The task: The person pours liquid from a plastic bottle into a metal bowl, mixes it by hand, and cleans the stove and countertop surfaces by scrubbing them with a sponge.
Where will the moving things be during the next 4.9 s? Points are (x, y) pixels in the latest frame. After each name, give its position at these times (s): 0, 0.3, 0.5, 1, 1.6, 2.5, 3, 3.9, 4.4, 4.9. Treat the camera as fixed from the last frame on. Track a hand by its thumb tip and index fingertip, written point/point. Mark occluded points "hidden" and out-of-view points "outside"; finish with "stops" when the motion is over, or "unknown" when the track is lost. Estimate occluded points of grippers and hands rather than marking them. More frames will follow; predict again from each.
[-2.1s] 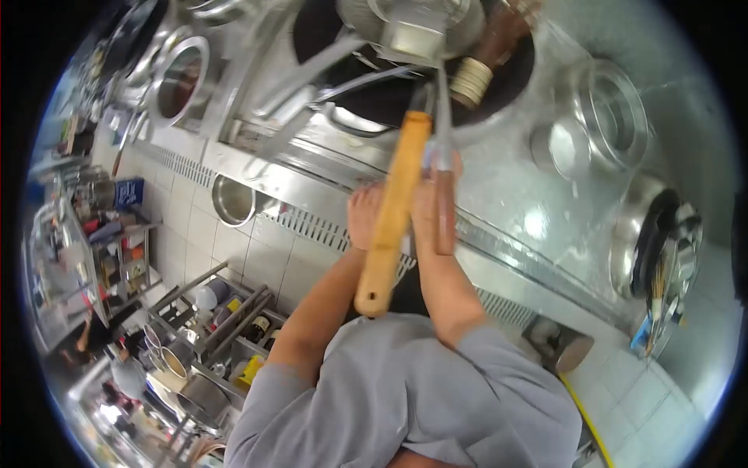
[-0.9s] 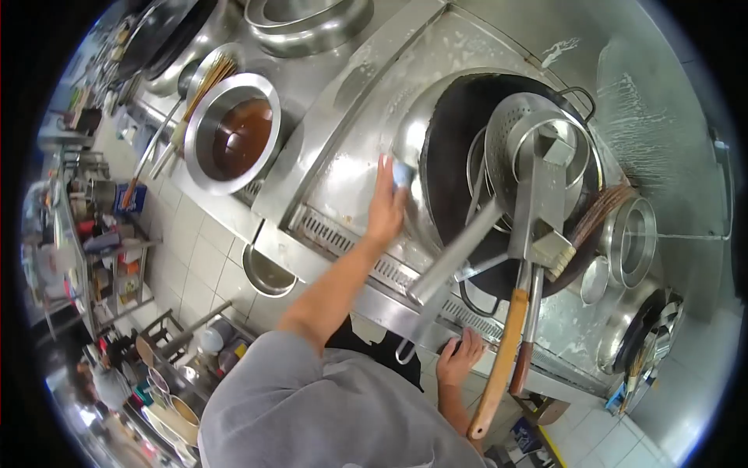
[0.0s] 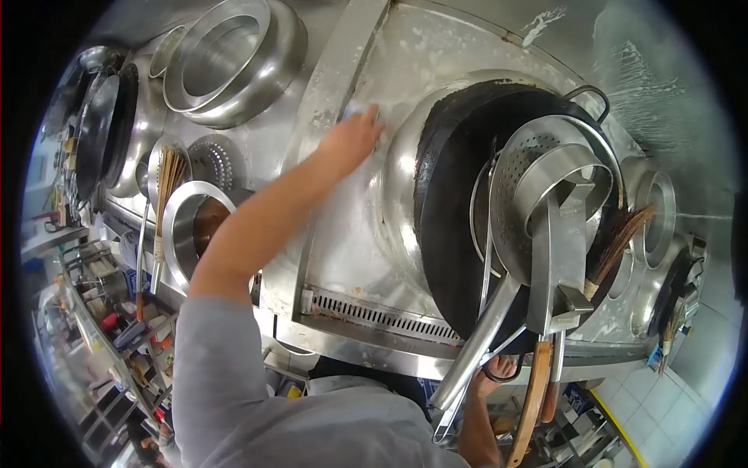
light blue sponge: (355, 115) (385, 28) (391, 12) (397, 56) (518, 196) (583, 344) (614, 332) (644, 340) (663, 312) (677, 289)
small metal bowl of suds: (621, 276) (621, 276) (621, 276) (621, 276) (621, 276) (621, 276) (621, 276) (620, 306) (616, 315) (624, 321)
left hand: (365, 137)/(377, 122) (386, 47)/(393, 38) (397, 28)/(399, 17) (383, 60)/(393, 50) (389, 301)/(400, 280) (579, 345)/(590, 333) (607, 316)/(600, 308) (612, 314)/(608, 305) (610, 325)/(602, 314) (615, 329)/(608, 324)
right hand: (478, 358)/(491, 349) (484, 356)/(498, 345) (486, 355)/(500, 344) (486, 355)/(499, 347) (488, 359)/(496, 354) (580, 398)/(590, 388) (607, 340)/(617, 330) (641, 342)/(642, 341) (658, 323)/(661, 320) (677, 293)/(677, 288)

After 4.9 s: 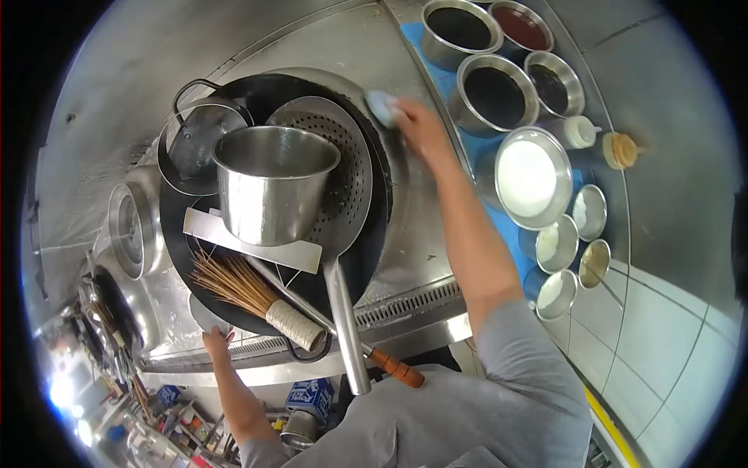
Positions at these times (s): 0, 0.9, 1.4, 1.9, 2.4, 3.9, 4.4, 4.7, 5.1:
light blue sponge: (382, 108) (392, 154) (416, 203) (284, 277) (198, 330) (158, 189) (164, 283) (137, 291) hidden
small metal bowl of suds: (208, 314) (212, 316) (212, 314) (212, 298) (206, 321) (163, 296) stops
left hand: (214, 325)/(210, 321) (217, 319)/(217, 319) (216, 319)/(216, 320) (211, 315)/(212, 312) (203, 331)/(205, 335) (176, 315)/(166, 307) (177, 321)/(165, 311) (172, 321)/(160, 308) (172, 316)/(161, 303)
right hand: (390, 117)/(384, 105) (397, 189)/(400, 171) (403, 224)/(411, 203) (378, 275)/(382, 265) (211, 336)/(200, 330) (155, 191)/(158, 187) (168, 293)/(168, 288) (137, 291)/(134, 285) unknown

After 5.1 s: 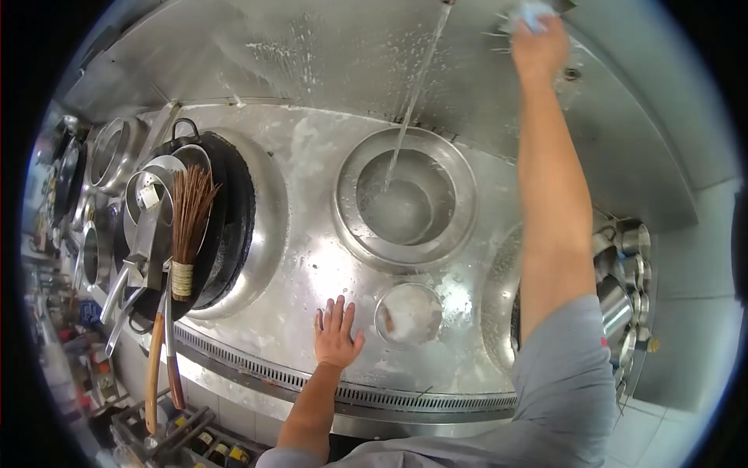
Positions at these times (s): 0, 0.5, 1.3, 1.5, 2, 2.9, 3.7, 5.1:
light blue sponge: (535, 16) (545, 102) (469, 133) (557, 117) (624, 106) (535, 176) (429, 302) (354, 257)
small metal bowl of suds: (408, 314) (408, 314) (408, 314) (408, 314) (408, 314) (408, 314) (404, 314) (448, 344)
left hand: (357, 332)/(347, 306) (358, 328)/(347, 302) (362, 327)/(348, 299) (361, 328)/(346, 300) (361, 330)/(346, 302) (359, 324)/(345, 297) (373, 328)/(365, 317) (315, 328)/(296, 308)
right hand: (510, 27)/(521, 18) (516, 98)/(524, 91) (471, 131)/(477, 139) (542, 111)/(550, 119) (601, 94)/(605, 95) (524, 168)/(530, 166) (429, 326)/(431, 311) (354, 279)/(347, 269)

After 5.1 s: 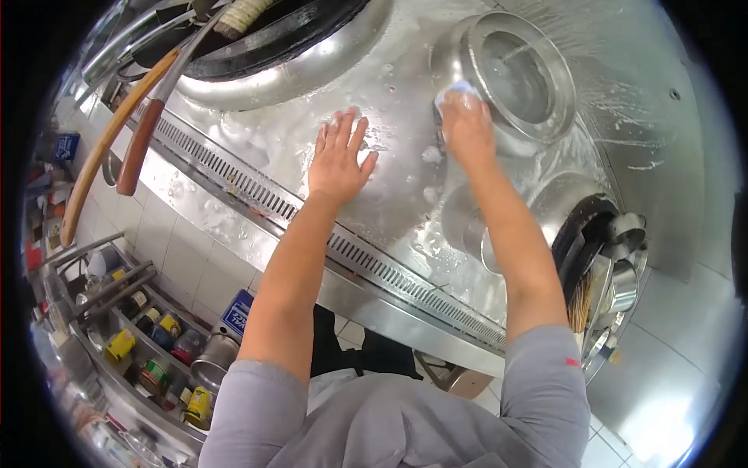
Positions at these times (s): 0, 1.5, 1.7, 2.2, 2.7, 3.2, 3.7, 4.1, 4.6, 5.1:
light blue sponge: (459, 95) (519, 164) (535, 156) (571, 136) (516, 107) (425, 76) (304, 62) (384, 114) (259, 179) (480, 323)
left hand: (369, 153)/(360, 119) (370, 142)/(365, 105) (371, 140)/(366, 102) unknown
right hand: (446, 116)/(442, 104) (519, 153)/(523, 154) (549, 141)/(556, 138) (558, 139)/(561, 133) (573, 76)/(558, 83) (432, 49)/(433, 47) (314, 65)/(320, 45) (384, 130)/(387, 110) (272, 197)/(267, 183) (480, 327)/(485, 318)

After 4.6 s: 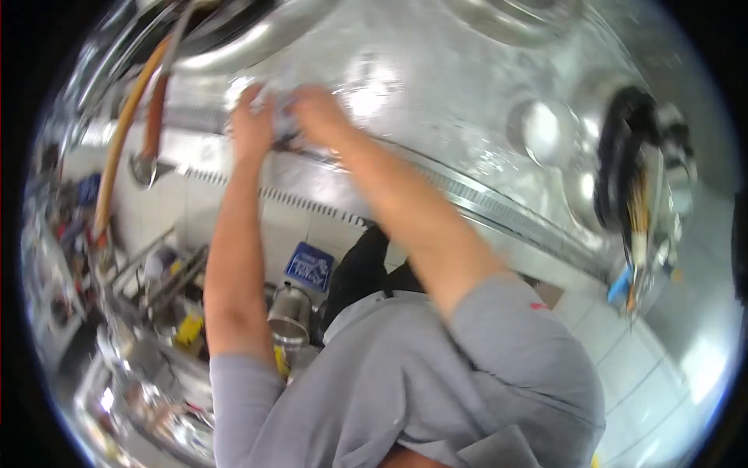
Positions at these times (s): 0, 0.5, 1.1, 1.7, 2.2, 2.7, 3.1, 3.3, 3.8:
light blue sponge: (284, 115) (541, 228) (604, 268) (644, 283) (627, 271) (696, 231) hidden hidden hidden
small metal bowl of suds: (543, 132) (543, 132) (541, 140) (587, 250) (639, 285) (601, 227) (567, 206) (564, 209) (571, 214)
left hand: (270, 94)/(260, 84) (355, 127)/(350, 115) (521, 147)/(511, 140) (569, 248)/(562, 247) (628, 289)/(621, 288) (575, 237)/(572, 239) (543, 224)/(540, 226) (544, 229)/(535, 229) (551, 233)/(540, 218)
right hand: (301, 127)/(293, 116) (542, 232)/(545, 222) (600, 265)/(601, 269) (638, 283)/(641, 279) (625, 280)/(628, 268) (695, 239)/(698, 224) unknown

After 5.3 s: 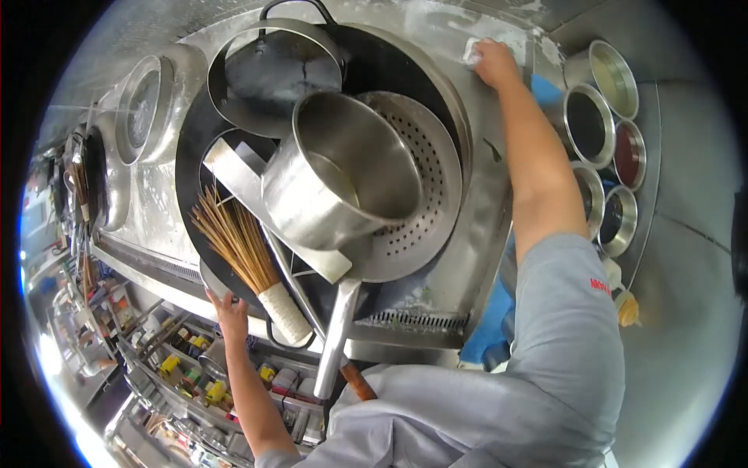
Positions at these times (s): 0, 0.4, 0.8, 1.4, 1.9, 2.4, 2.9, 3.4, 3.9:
light blue sponge: (473, 53) (475, 199) (431, 58) (413, 281) (255, 278) (213, 154) (167, 211) (137, 261) (181, 362)
small metal bowl of suds: (214, 281) (222, 272) (221, 278) (222, 272) (192, 275) (168, 256) (170, 239) (155, 251) (180, 361)
left hand: (237, 305)/(236, 298) (244, 295)/(236, 289) (241, 297)/(242, 290) (241, 297)/(227, 291) (206, 303)/(196, 290) (177, 286)/(170, 278) (176, 271)/(168, 263) (165, 279)/(159, 269) (184, 368)/(176, 354)
right hand: (472, 62)/(467, 51) (474, 195)/(478, 180) (433, 71)/(431, 57) (391, 283)/(405, 265) (258, 296)/(253, 281) (196, 173)/(204, 164) (259, 48)/(267, 41) (138, 261)/(135, 251) (213, 383)/(218, 376)

